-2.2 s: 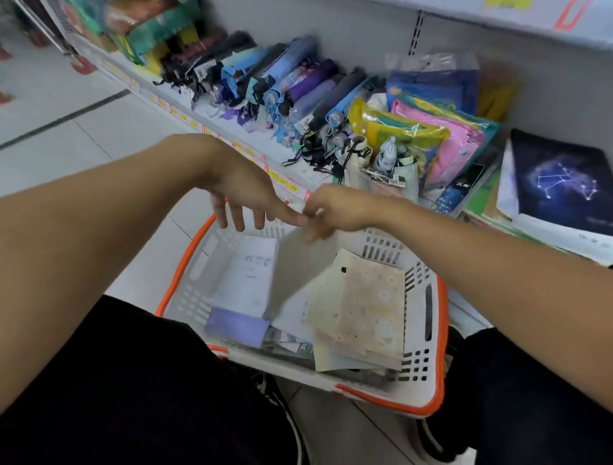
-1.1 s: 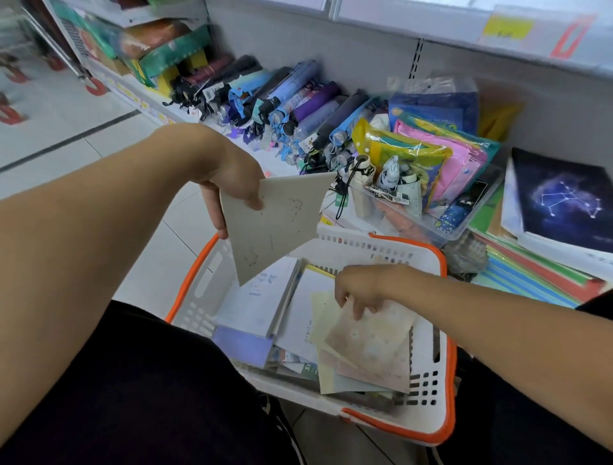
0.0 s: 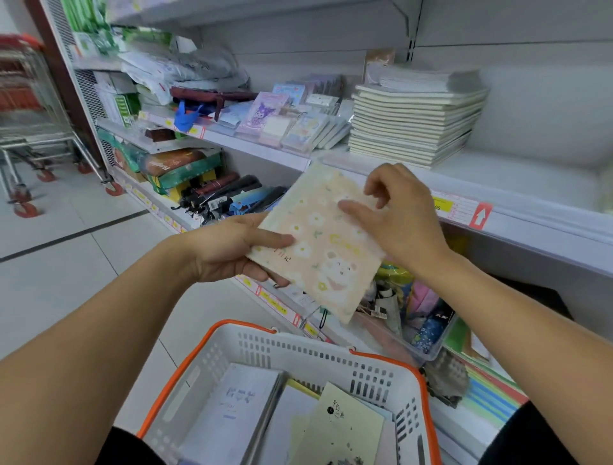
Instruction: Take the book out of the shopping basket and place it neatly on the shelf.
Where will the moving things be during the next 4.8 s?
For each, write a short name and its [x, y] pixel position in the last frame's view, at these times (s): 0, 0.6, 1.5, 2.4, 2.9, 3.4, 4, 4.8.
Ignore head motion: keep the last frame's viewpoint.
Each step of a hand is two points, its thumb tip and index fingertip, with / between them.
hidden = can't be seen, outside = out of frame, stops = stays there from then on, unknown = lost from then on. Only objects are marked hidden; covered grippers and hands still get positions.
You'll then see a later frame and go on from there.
peach floral notebook: [321, 242] [347, 143] [411, 52] hidden hidden hidden hidden hidden
pale green illustrated notebook: [340, 431] [340, 431] hidden [329, 459] outside [229, 378] [221, 371] [298, 351]
pale pink illustrated notebook: [387, 445] [387, 445] [387, 445] [387, 445] [387, 445] [387, 445] outside [324, 301]
left hand: [294, 243]/[301, 234] [319, 182]/[328, 177] [315, 80]/[330, 91] [287, 327]/[285, 331] [286, 322]/[275, 326] [249, 328]/[247, 330] [237, 325]/[242, 326] [317, 275]/[333, 268]
right hand: [342, 202]/[366, 196] [373, 174]/[364, 169] [415, 69]/[441, 81] outside/[310, 420] [324, 448]/[323, 428] [286, 357]/[295, 324] outside/[329, 454] [318, 269]/[323, 249]

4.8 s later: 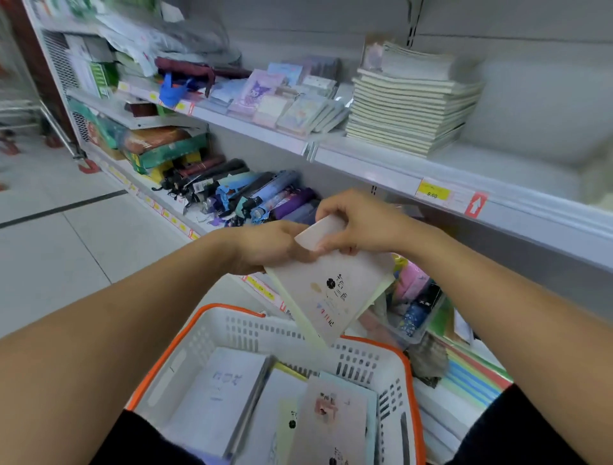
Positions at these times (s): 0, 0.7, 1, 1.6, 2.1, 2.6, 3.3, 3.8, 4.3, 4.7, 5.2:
pale pink illustrated notebook: [332, 280] [440, 39] [430, 25] [409, 40] [414, 55] hidden hidden hidden hidden hidden hidden
pale pink illustrated notebook: [330, 425] [330, 425] [330, 425] [330, 425] [330, 425] [329, 452] [262, 354] [242, 349] [244, 323] hidden hidden
light blue illustrated notebook: [370, 412] [370, 412] [370, 412] [370, 412] [370, 412] [370, 412] [370, 412] [342, 446] [295, 346] [321, 293] [357, 106]
left hand: [316, 257]/[332, 251] [367, 78]/[365, 82] [357, 52]/[359, 58] [321, 46]/[329, 53] [329, 183]/[318, 197] [284, 342]/[276, 340] [253, 323]/[255, 320] [233, 318]/[239, 316] [269, 297]/[285, 299] [300, 269]/[314, 258] [317, 147]/[321, 128]
right hand: [317, 251]/[323, 232] [443, 99]/[432, 93] [462, 54]/[458, 45] [414, 50]/[443, 61] [334, 216]/[341, 230] outside/[291, 429] [286, 299]/[293, 284] outside/[311, 424] [283, 308]/[287, 291] [296, 275]/[289, 215] [375, 154]/[364, 150]

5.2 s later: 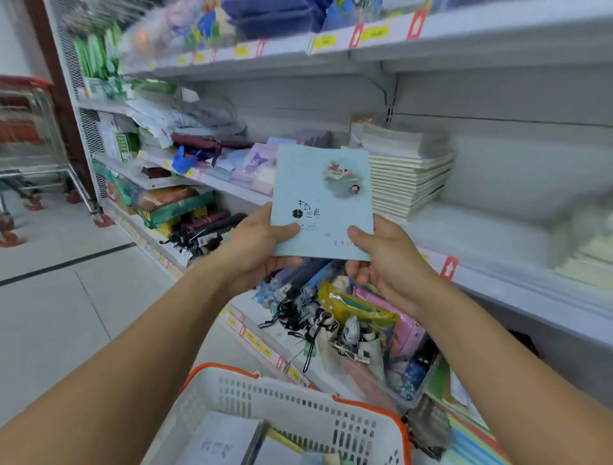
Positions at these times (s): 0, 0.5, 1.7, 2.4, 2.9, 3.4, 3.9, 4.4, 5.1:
light blue illustrated notebook: [322, 202] [404, 130] hidden hidden hidden hidden hidden hidden hidden
light blue illustrated notebook: hidden hidden outside outside [205, 462] [210, 444] [257, 398] [335, 257] hidden
pale yellow-green illustrated notebook: outside outside outside outside outside outside [271, 367] [337, 217] [390, 121]
left hand: [298, 224]/[302, 206] [345, 138]/[346, 140] [279, 368]/[275, 370] outside/[239, 448] [218, 395]/[216, 382] [238, 373]/[240, 375] [274, 317]/[286, 301] [304, 221]/[306, 228] [326, 141]/[332, 147]
right hand: [348, 229]/[339, 225] [428, 154]/[419, 143] outside [260, 462]/[269, 454] outside [274, 431]/[278, 413] [285, 301]/[288, 252] [350, 221]/[347, 211] [413, 124]/[413, 130]

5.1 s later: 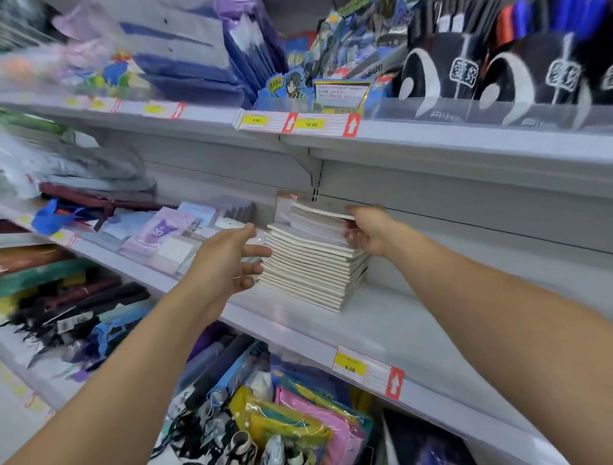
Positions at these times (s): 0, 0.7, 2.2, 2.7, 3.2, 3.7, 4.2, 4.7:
pale yellow-green illustrated notebook: [326, 210] [314, 205] hidden hidden hidden hidden hidden hidden
left hand: [253, 225]/[260, 231] [234, 237]/[240, 240] outside outside outside outside outside outside
right hand: [345, 212]/[345, 218] [317, 206]/[342, 225] outside outside outside outside outside outside

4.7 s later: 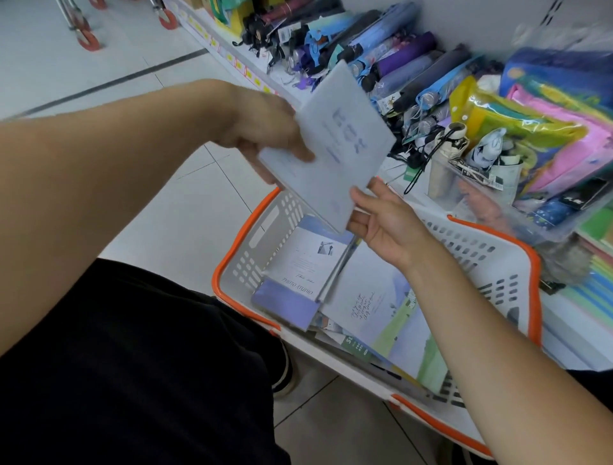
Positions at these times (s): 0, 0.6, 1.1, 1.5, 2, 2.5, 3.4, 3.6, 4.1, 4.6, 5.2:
white notebook with lavender lettering: [330, 146] [285, 152] [287, 161] [294, 156] [273, 134] [411, 61] hidden hidden hidden hidden hidden
white notebook with blue band: [308, 257] [308, 257] [310, 250] [325, 269] [345, 148] hidden hidden outside hidden hidden hidden
white notebook with blue band: hidden hidden [315, 255] [315, 255] [315, 255] [315, 255] [315, 255] [315, 255] [315, 255] [313, 243] outside
left hand: [319, 155]/[308, 160] [274, 142]/[265, 136] [276, 149]/[266, 146] [285, 144]/[276, 138] [259, 120]/[258, 127] outside outside outside [330, 152]/[319, 162] [324, 153]/[305, 164] outside
right hand: [351, 187]/[348, 179] [308, 289]/[318, 273] [330, 268]/[334, 267] [356, 267]/[356, 266] [400, 187]/[390, 173] outside outside outside [331, 231]/[354, 246] [335, 257]/[332, 255] outside

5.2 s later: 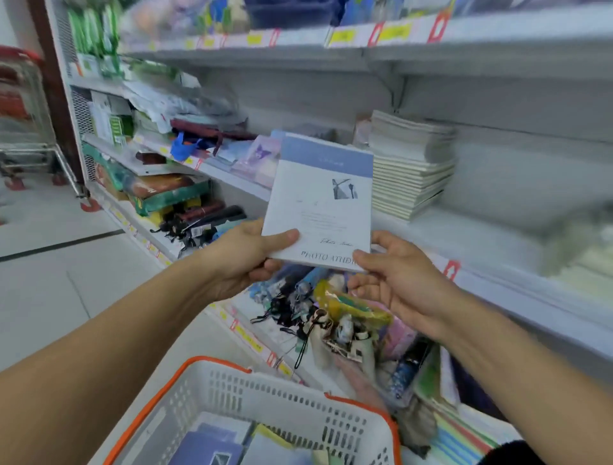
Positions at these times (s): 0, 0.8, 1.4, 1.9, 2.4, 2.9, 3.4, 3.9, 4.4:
white notebook with blue band: [321, 201] [405, 111] [401, 110] [415, 133] hidden hidden hidden hidden hidden
purple notebook: [209, 451] [209, 451] [209, 451] [209, 451] [209, 451] [209, 451] outside [290, 411] [254, 380]
left hand: [295, 235]/[303, 234] [341, 150]/[343, 154] [327, 162]/[330, 165] [285, 271]/[281, 279] outside outside outside [274, 386]/[280, 391] [230, 382]/[225, 365]
right hand: [350, 254]/[345, 243] [421, 116]/[426, 125] [422, 116]/[430, 122] [369, 190]/[368, 204] outside outside outside [316, 395]/[308, 386] outside

